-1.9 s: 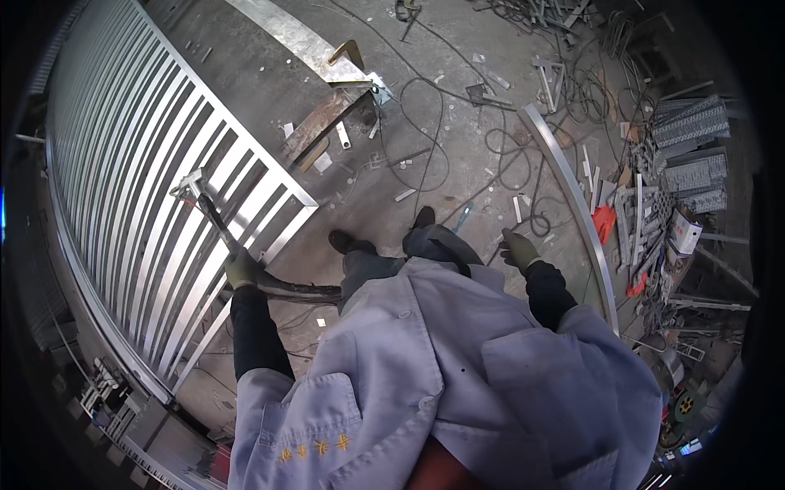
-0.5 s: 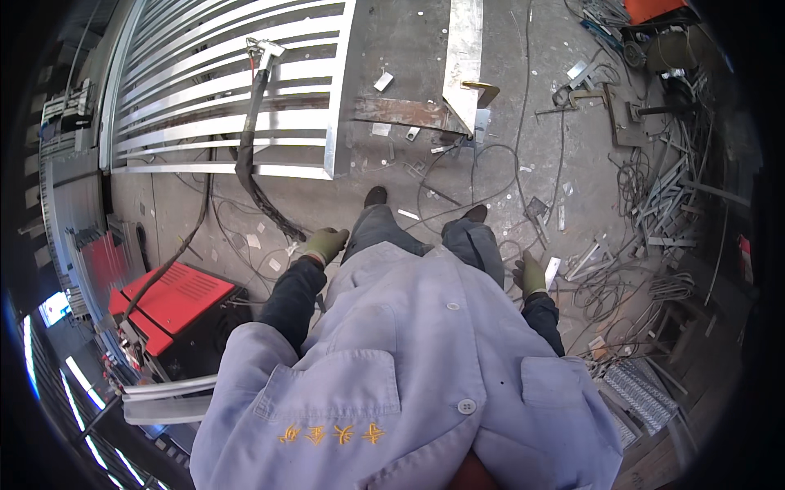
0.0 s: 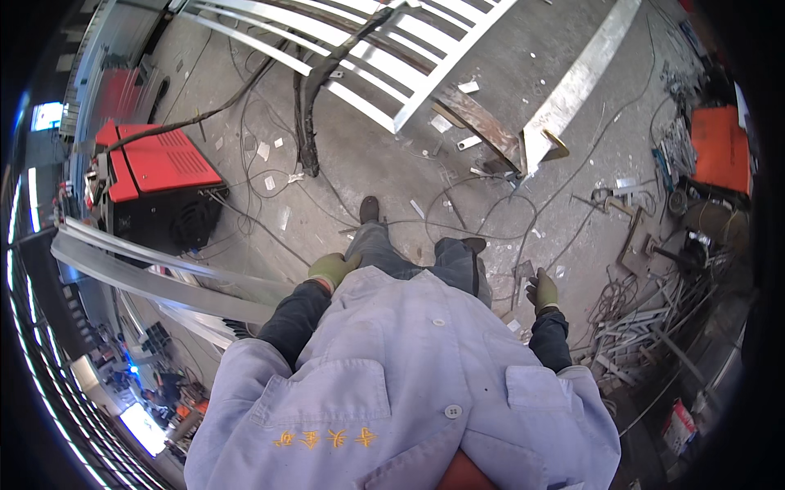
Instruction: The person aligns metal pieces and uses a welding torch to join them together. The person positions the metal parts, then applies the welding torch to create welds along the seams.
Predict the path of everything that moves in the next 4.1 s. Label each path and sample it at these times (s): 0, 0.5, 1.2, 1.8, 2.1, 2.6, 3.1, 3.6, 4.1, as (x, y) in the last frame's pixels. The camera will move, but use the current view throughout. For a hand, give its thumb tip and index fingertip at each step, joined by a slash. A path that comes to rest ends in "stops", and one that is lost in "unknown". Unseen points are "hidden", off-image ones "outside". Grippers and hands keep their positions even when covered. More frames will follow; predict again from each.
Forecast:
short rectangular metal tube with holes: hidden (326, 73) (326, 73) (326, 73) (326, 73) (326, 73) (328, 72) (325, 101) (249, 99)
left hand: (359, 258)/(344, 267) (305, 278)/(307, 273) (301, 249)/(302, 265) (315, 190)/(319, 200) (317, 193)/(315, 197) (333, 206)/(333, 211) (340, 202)/(341, 208) (332, 198)/(333, 206) (280, 166)/(286, 171)
right hand: (538, 267)/(532, 272) (458, 240)/(462, 250) (431, 187)/(448, 190) (280, 135)/(294, 138) (290, 101)/(307, 98) (329, 94)/(345, 82) (342, 83)/(352, 68) (336, 111)/(340, 114) (277, 97)/(271, 114)

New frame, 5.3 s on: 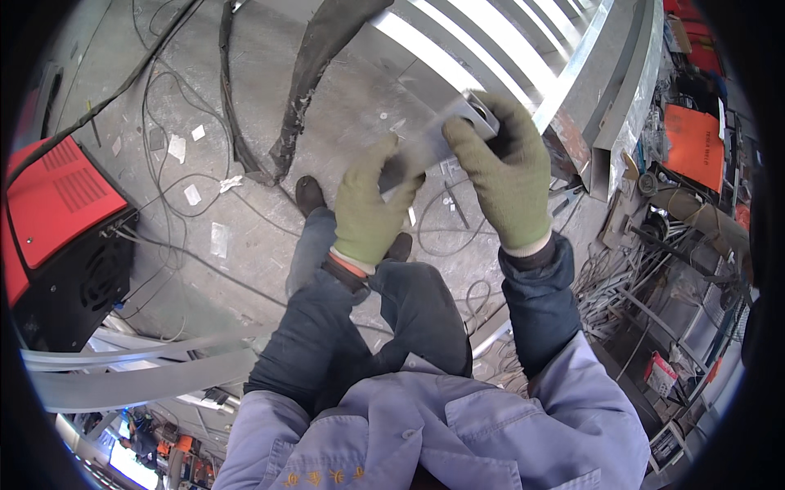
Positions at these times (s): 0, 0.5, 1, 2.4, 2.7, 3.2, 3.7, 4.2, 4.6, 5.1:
short rectangular metal tube with holes: (434, 142) (385, 37) outside outside outside (376, 15) (395, 19) (396, 19) stops
short rectangular metal tube with holes: hidden (475, 129) (475, 129) (483, 211) (559, 219) (456, 42) (462, 54) (465, 52) (463, 58) (463, 62)
left hand: (419, 173)/(397, 151) (397, 82)/(371, 51) (385, 59)/(367, 37) (377, 47)/(349, 24) outside (389, 68)/(371, 45) (407, 65)/(384, 39) stops
right hand: (452, 125)/(464, 105) (552, 44)/(528, 19) (462, 136)/(467, 135) (477, 244)/(474, 232) (531, 235)/(524, 223) (470, 68)/(494, 31) (465, 62)/(488, 42) (465, 60)/(489, 45) (462, 64)/(482, 52) (464, 65)/(485, 56)

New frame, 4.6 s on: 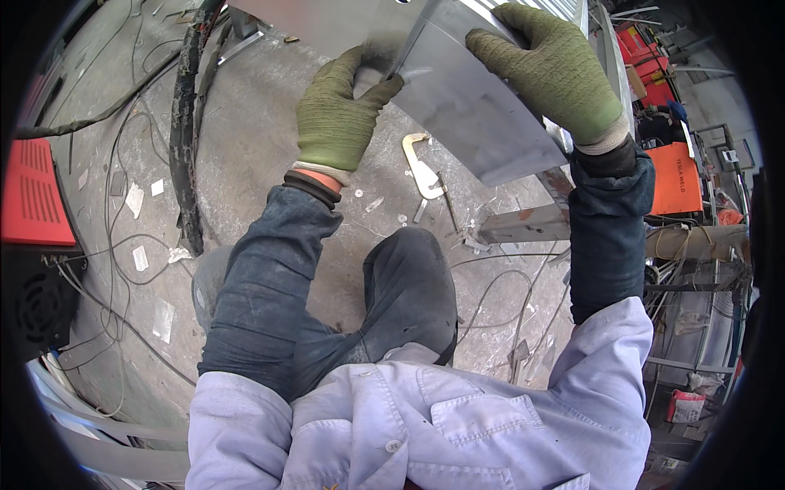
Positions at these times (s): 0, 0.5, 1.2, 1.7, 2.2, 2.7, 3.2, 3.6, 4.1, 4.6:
left hand: (397, 81)/(376, 55) (400, 84)/(375, 58) (402, 80)/(380, 53) (404, 83)/(382, 55) (401, 85)/(378, 58) (398, 84)/(378, 58) (398, 84)/(375, 56) (399, 86)/(377, 56) (386, 93)/(363, 58) (386, 93)/(365, 59)
right hand: (481, 36)/(495, 40) (482, 40)/(498, 46) (484, 36)/(496, 42) (483, 37)/(496, 45) (472, 37)/(488, 9) (438, 14)/outside (436, 6)/outside outside outside outside

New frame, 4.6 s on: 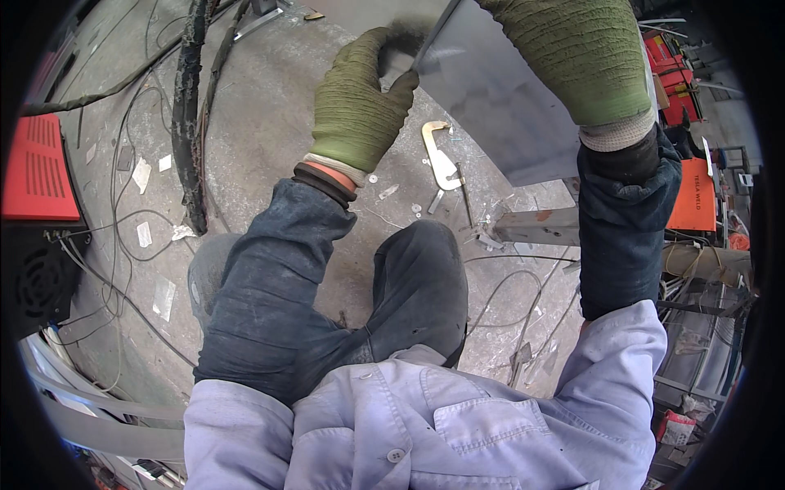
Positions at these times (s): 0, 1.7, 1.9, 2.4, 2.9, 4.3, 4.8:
short rectangular metal tube with holes: (418, 17) (420, 18) (419, 15) (409, 16) (378, 14) (432, 38) (442, 47)
short rectangular metal tube with holes: hidden hidden hidden outside (677, 184) (526, 28) (526, 28)
left hand: (409, 74)/(388, 37) (402, 60)/(394, 36) (403, 50)/(397, 38) (396, 47)/(388, 61) (368, 49)/(368, 56) (410, 64)/(401, 77) (419, 75)/(408, 88)
right hand: outside outside outside outside (654, 200)/(678, 177) outside outside

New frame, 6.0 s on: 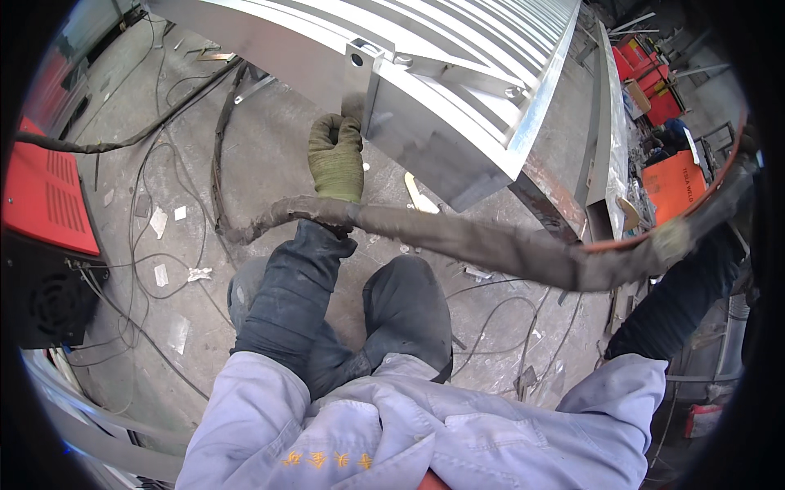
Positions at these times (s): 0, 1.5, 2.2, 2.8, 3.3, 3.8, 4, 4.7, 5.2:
silver welding torch with sleeved cable: hidden (534, 27) (505, 27) (505, 28) (514, 32) (515, 37) (517, 41) (528, 53) (534, 63)
right hand: (734, 148)/(722, 134) (548, 34)/(526, 59) (524, 27)/(499, 53) (523, 25)/(513, 68) (530, 31)/(515, 67) (539, 37)/(525, 74) (542, 43)/(526, 76) (551, 61)/(533, 90) (555, 74)/(535, 96)

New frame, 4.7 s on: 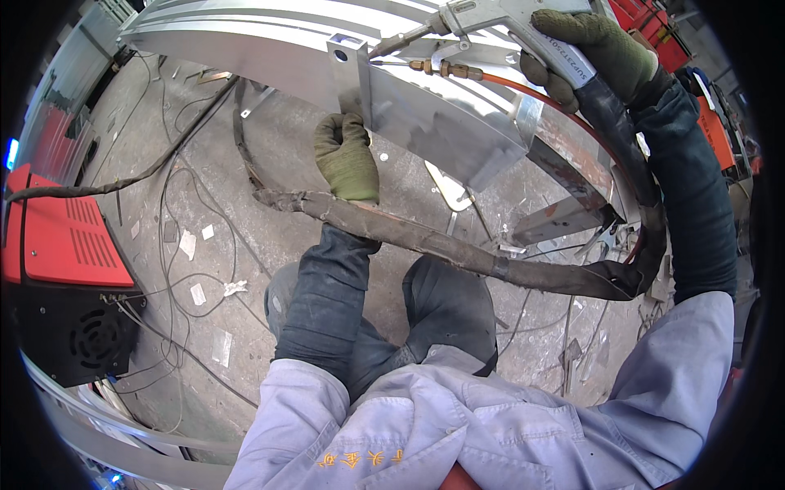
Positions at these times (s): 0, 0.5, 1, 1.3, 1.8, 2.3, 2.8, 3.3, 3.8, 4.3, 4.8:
silver welding torch with sleeved cable: (518, 15) (526, 25) (547, 48) (545, 67) (525, 108) (520, 133) (517, 138) (534, 104) (524, 146) (449, 206) (444, 206)
left hand: (353, 114)/(352, 119) (353, 114)/(351, 118) (352, 114)/(349, 118) (354, 114)/(354, 120) (364, 134)/(354, 121) (373, 337)/(366, 323) (358, 198)/(345, 205) (350, 103)/(353, 125) stops
right hand: (543, 19)/(532, 53) (550, 32)/(534, 59) (558, 59)/(532, 81) (551, 99)/(524, 110) (510, 148)/(502, 133) (491, 179)/(492, 149) (492, 178)/(488, 142) (516, 143)/(508, 114) (495, 176)/(498, 151) (414, 228)/(447, 170) (409, 230)/(440, 173)

